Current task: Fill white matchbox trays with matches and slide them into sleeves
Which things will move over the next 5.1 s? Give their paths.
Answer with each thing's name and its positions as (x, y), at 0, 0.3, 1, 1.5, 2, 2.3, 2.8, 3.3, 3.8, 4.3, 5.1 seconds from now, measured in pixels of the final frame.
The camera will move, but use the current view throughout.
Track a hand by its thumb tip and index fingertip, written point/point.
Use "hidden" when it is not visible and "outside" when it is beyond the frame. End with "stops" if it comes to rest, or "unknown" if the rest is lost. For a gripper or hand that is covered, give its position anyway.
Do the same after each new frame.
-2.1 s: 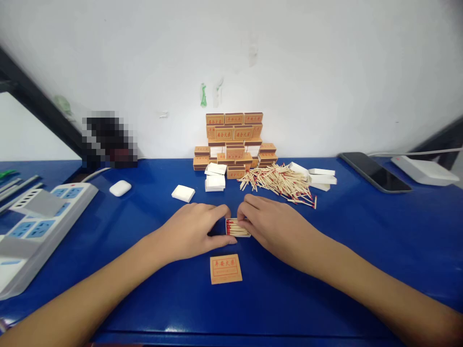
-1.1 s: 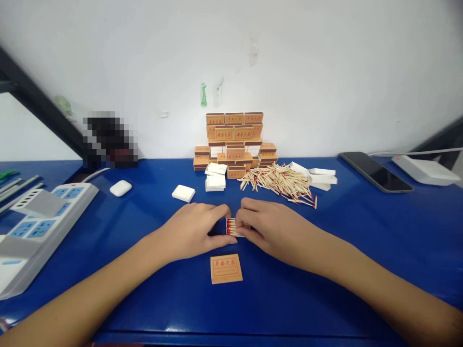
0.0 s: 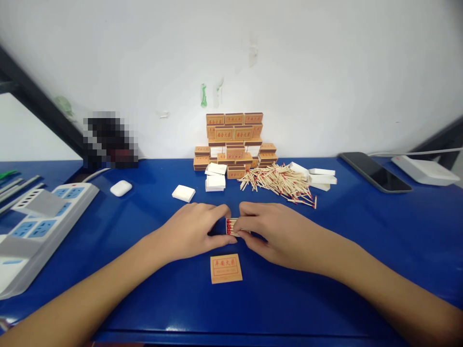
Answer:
right hand: (246, 232)/(243, 241) (249, 233)/(250, 245) (249, 222)/(246, 230) (247, 224)/(246, 229) (245, 226)/(245, 231) (242, 227)/(247, 231) (240, 225)/(246, 231) (241, 227)/(244, 233) (239, 232)/(243, 236) (239, 229)/(245, 234) (240, 227)/(246, 231)

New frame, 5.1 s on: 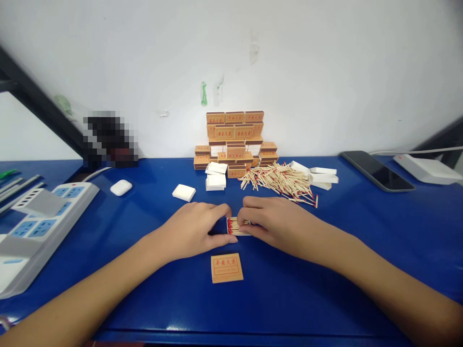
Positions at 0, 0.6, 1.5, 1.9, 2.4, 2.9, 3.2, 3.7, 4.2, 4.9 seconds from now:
right hand: (241, 226)/(247, 231) (242, 225)/(247, 229) (252, 225)/(247, 233) (256, 226)/(246, 234) (258, 225)/(246, 233) (260, 225)/(244, 232) (261, 224)/(246, 232) (261, 225)/(244, 232) (261, 224)/(246, 232) (258, 224)/(245, 229)

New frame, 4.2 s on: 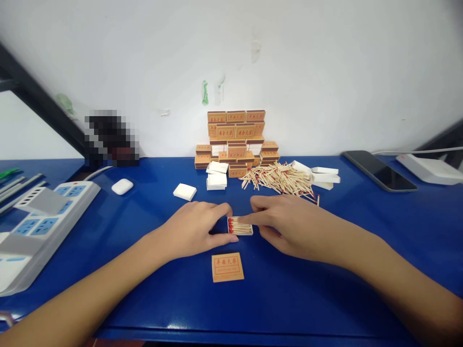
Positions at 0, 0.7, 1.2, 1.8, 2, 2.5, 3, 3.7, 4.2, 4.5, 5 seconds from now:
white tray filled with matches: (240, 226) (240, 225) (237, 217) (242, 207) (248, 204) (258, 201) (262, 199) (260, 189) (257, 184) (259, 177) (259, 172)
orange matchbox sleeve: (204, 148) (204, 148) (204, 148) (204, 148) (204, 148) (203, 146) (203, 147) (209, 163) (226, 180) (224, 176) (225, 172)
left hand: (238, 239)/(228, 222) (237, 238)/(229, 220) (233, 229)/(227, 215) (217, 190)/(209, 179) (187, 150)/(178, 151) (205, 148)/(194, 145) (205, 147)/(194, 150) (202, 164)/(193, 152) (221, 186)/(221, 166) (218, 180)/(218, 161) (221, 178)/(221, 159)
right hand: (262, 223)/(247, 231) (259, 224)/(246, 228) (251, 225)/(247, 216) (255, 215)/(255, 207) (262, 212)/(263, 205) (275, 208)/(276, 202) (278, 208)/(276, 199) (274, 203)/(275, 193) (270, 195)/(267, 181) (271, 189)/(269, 173) (273, 187)/(270, 167)

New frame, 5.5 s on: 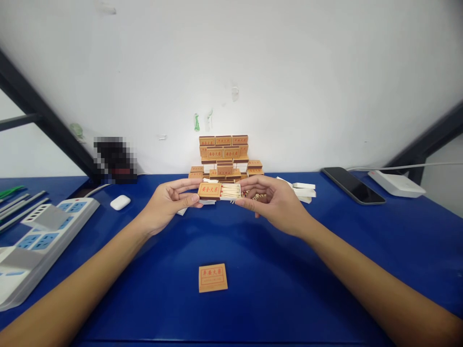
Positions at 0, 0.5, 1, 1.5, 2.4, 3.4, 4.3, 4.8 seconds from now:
orange matchbox sleeve: (209, 191) (215, 198) (212, 201) (212, 202) (217, 201) (219, 201) (211, 277) (209, 272)
left hand: (202, 197)/(204, 181) (208, 208)/(210, 190) (214, 211)/(217, 199) (213, 210)/(216, 200) (217, 214)/(213, 193) (219, 214)/(215, 191) (191, 197)/(190, 202) (191, 196)/(187, 188)
right hand: (235, 202)/(237, 188) (239, 200)/(241, 189) (236, 204)/(238, 191) (235, 209)/(226, 205) (226, 212)/(224, 177) (220, 229)/(222, 182) (220, 298)/(204, 270) (218, 285)/(198, 258)

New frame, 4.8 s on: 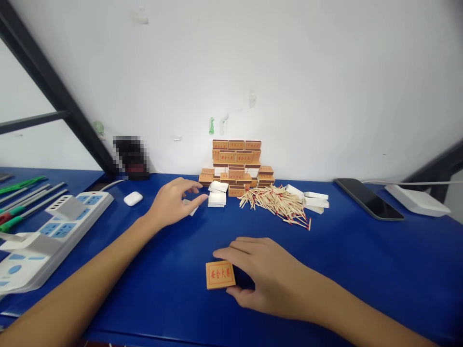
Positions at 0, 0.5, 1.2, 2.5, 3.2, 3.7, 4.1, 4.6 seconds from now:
orange matchbox sleeve: (220, 274) (214, 266) stops
empty white matchbox tray: (217, 199) (216, 196) (230, 218) (235, 229) (231, 224) stops
red-tipped match: hidden hidden hidden (260, 223) (249, 226) (251, 229) stops
left hand: (206, 196)/(202, 188) (214, 204)/(210, 191) (226, 226)/(221, 214) (231, 240)/(224, 226) (227, 234)/(221, 222) stops
right hand: (233, 287)/(214, 259) (217, 276)/(215, 236) (264, 197)/(263, 200) (265, 222)/(264, 222) (252, 225)/(253, 228) (264, 220)/(264, 220) (263, 217)/(264, 222) (254, 212)/(255, 218)

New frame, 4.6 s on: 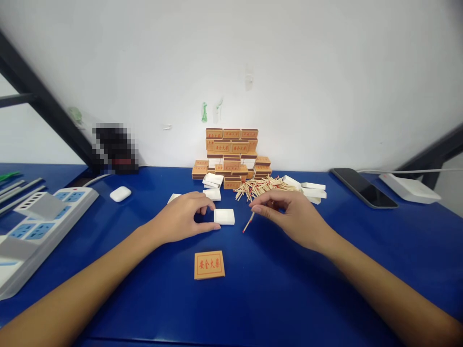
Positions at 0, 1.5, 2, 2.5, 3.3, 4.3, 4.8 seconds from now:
red-tipped match: hidden (279, 213) (270, 212) (256, 211) (249, 221) (243, 223) (243, 223)
red-tipped match: hidden hidden hidden hidden hidden (251, 202) (240, 216)
right hand: (252, 206)/(252, 212) (273, 203)/(278, 208) (269, 210)/(272, 215) (257, 208)/(252, 215) (251, 215)/(252, 216) (259, 203)/(261, 209) (249, 215)/(252, 220)

